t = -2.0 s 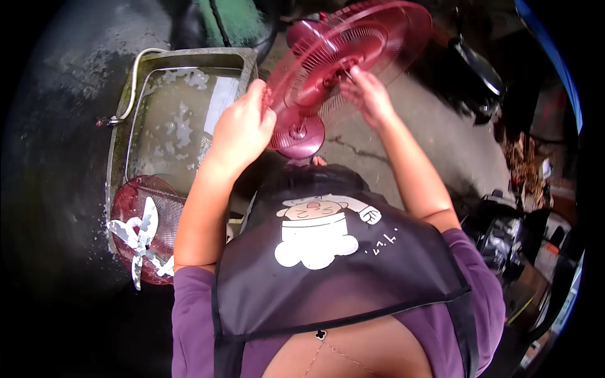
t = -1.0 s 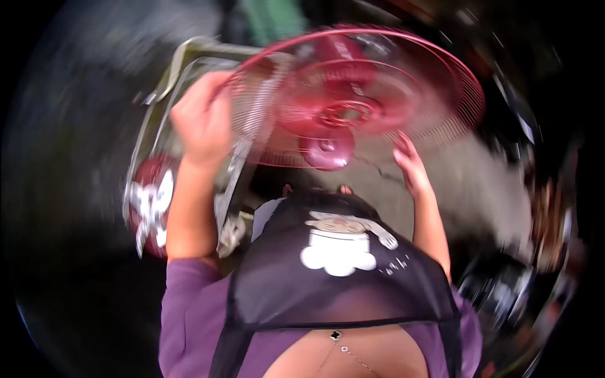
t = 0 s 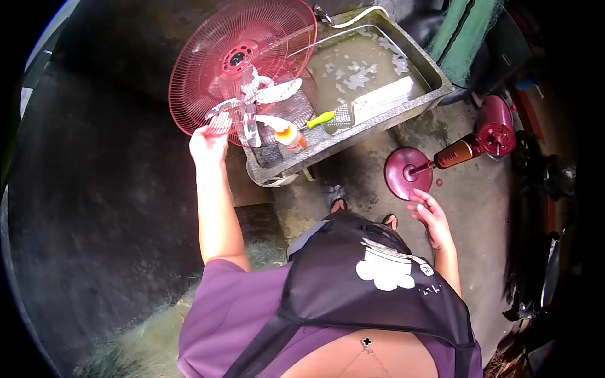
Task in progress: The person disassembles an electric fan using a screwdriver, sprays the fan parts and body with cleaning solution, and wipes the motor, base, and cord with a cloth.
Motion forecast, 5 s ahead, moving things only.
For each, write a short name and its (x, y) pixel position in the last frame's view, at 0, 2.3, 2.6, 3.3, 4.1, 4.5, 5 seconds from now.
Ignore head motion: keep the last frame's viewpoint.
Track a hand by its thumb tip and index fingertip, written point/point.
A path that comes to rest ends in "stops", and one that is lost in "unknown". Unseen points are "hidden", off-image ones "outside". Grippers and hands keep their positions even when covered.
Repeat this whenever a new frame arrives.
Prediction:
red rear fan grille: (241, 64) (242, 90) stops
small red plastic lock nut: (439, 181) (439, 181) (438, 188) (422, 211) (253, 185) (234, 119) (242, 100)
orange spray bottle with white trigger: (288, 135) (288, 135) (288, 135) (288, 135) (283, 131) (294, 131) (301, 117)
left hand: (207, 126)/(215, 115) (316, 203)/(309, 205) (313, 208)/(311, 212) (423, 201)/(418, 200) (244, 176)/(257, 173) (220, 116)/(234, 110) (250, 101)/(233, 88)
right hand: (418, 206)/(415, 191) (435, 202)/(435, 203) (435, 191)/(438, 188) (427, 209)/(427, 210) (275, 141)/(272, 121) (266, 131)/(255, 121) (272, 112)/(267, 105)

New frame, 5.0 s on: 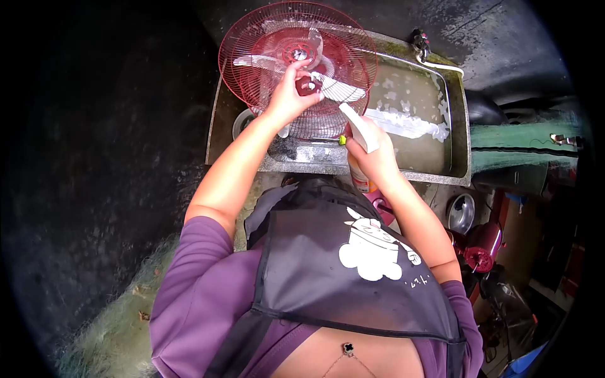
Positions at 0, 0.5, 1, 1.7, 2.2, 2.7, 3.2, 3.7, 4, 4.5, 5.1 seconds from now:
small red plastic lock nut: (308, 85) (325, 93) (328, 105) (310, 157) (306, 150) stops
orange spray bottle with white trigger: (360, 151) (370, 146) (370, 140) (390, 160) (357, 136) (323, 88) (337, 44) (439, 83) (417, 79) (392, 117) (390, 138)
left hand: (319, 94)/(307, 64) (331, 110)/(328, 63) (334, 118)/(335, 76) (312, 167)/(319, 147) (281, 134)/(275, 130) (228, 111)/(225, 110) (223, 124)/(220, 122) (207, 133)/(206, 130) (209, 117)/(209, 114) (209, 122)/(209, 120) (213, 112)/(212, 109)
right hand: (349, 141)/(348, 128) (358, 134)/(357, 121) (363, 143)/(362, 132) (383, 153)/(379, 135) (345, 136)/(342, 125) (286, 70)/(284, 60) (284, 10)/(281, 6) (396, 49)/(392, 40) (384, 41)/(370, 27) (387, 119)/(378, 102) (381, 146)/(378, 135)

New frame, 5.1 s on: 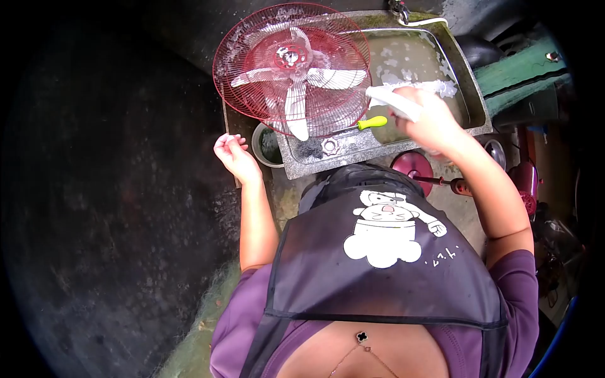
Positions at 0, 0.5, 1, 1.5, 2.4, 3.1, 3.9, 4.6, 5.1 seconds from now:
orange spray bottle with white trigger: (405, 110) (413, 107) (338, 128) (419, 135) (450, 224) (532, 247) (531, 255) (521, 261) (535, 235)
left hand: (229, 138)/(228, 135) (224, 153)/(221, 151) (232, 148)/(230, 146) (223, 164)/(221, 162) (332, 102)/(337, 100) (358, 135)/(363, 133) (454, 205)/(451, 201) (485, 201)/(482, 197) (469, 284)/(468, 274)
right hand: (400, 120)/(393, 110) (403, 108)/(399, 100) (301, 116)/(294, 109) (393, 117)/(384, 107) (445, 221)/(457, 207) (538, 222)/(538, 213) (537, 246)/(542, 226) (529, 251)/(537, 233) (540, 225)/(545, 207)

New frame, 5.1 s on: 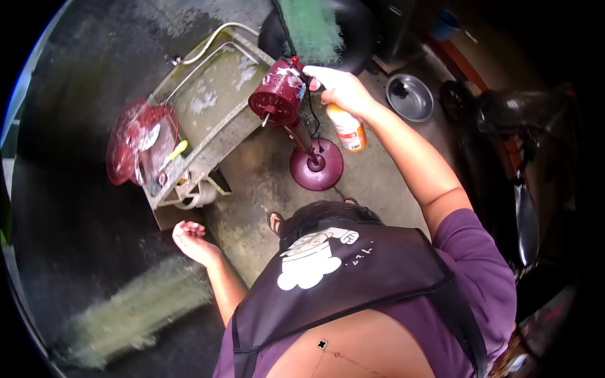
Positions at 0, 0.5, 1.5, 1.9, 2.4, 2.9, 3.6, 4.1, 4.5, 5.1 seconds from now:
orange spray bottle with white trigger: (343, 118) (353, 120) (395, 190) (399, 188) (400, 182) (388, 186) (384, 173) (343, 151) (332, 159) (339, 178)
left hand: (178, 229)/(183, 222) (227, 318)/(225, 309) (323, 373)/(319, 367) (344, 373)/(338, 367) outside/(353, 373) outside (352, 377)/(345, 373) outside/(349, 377) outside (345, 371)/(337, 367)
right hand: (327, 98)/(307, 73) (328, 99)/(320, 94) (371, 179)/(368, 174) (378, 180)/(375, 176) (373, 173)/(371, 169) (362, 183)/(358, 176) (366, 163)/(358, 156) (317, 135)/(306, 123) (304, 148)/(301, 137) (309, 163)/(306, 155)

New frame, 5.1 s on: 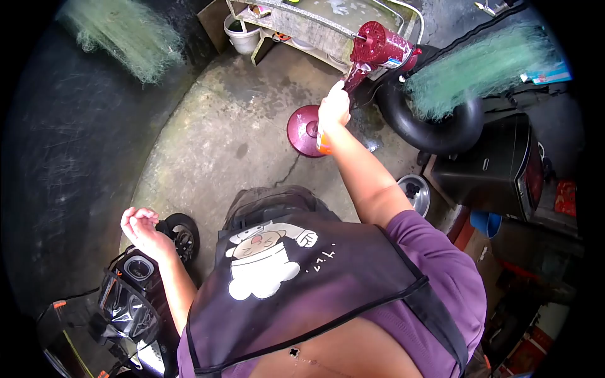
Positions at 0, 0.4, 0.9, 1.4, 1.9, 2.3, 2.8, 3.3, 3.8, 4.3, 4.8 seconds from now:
orange spray bottle with white trigger: (327, 128) (309, 126) (288, 120) (292, 88) (315, 49) (319, 43) (321, 28) (334, 11) (374, 34) outside outside
left hand: (132, 218)/(133, 208) (124, 139)/(127, 132) (117, 44)/(123, 40) outside outside outside outside outside outside outside outside
right hand: (331, 92)/(336, 89) (317, 96)/(327, 94) (299, 96)/(308, 97) (308, 76)/(318, 76) (335, 46)/(350, 49) (343, 41)/(358, 46) (349, 24)/(361, 32) (362, 8)/(369, 14) (398, 28)/(401, 36) outside outside

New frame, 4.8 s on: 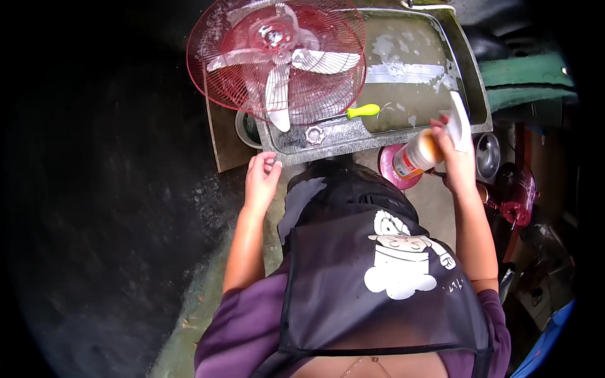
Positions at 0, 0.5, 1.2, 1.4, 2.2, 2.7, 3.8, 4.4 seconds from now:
orange spray bottle with white trigger: (423, 149) (416, 136) (369, 146) (346, 159) (431, 98) (466, 59) outside (503, 80)
left hand: (278, 163)/(273, 155) (285, 159)/(279, 149) (362, 172)/(362, 156) (337, 180)/(332, 162) (276, 114)/(275, 104) (315, 94)/(311, 83) (348, 70)/(339, 59) (345, 70)/(335, 63)
right hand: (438, 129)/(442, 117) (421, 127)/(427, 119) (360, 158)/(367, 134) (342, 171)/(339, 149) (439, 116)/(446, 104) (484, 65)/(486, 64) outside (511, 68)/(512, 76)

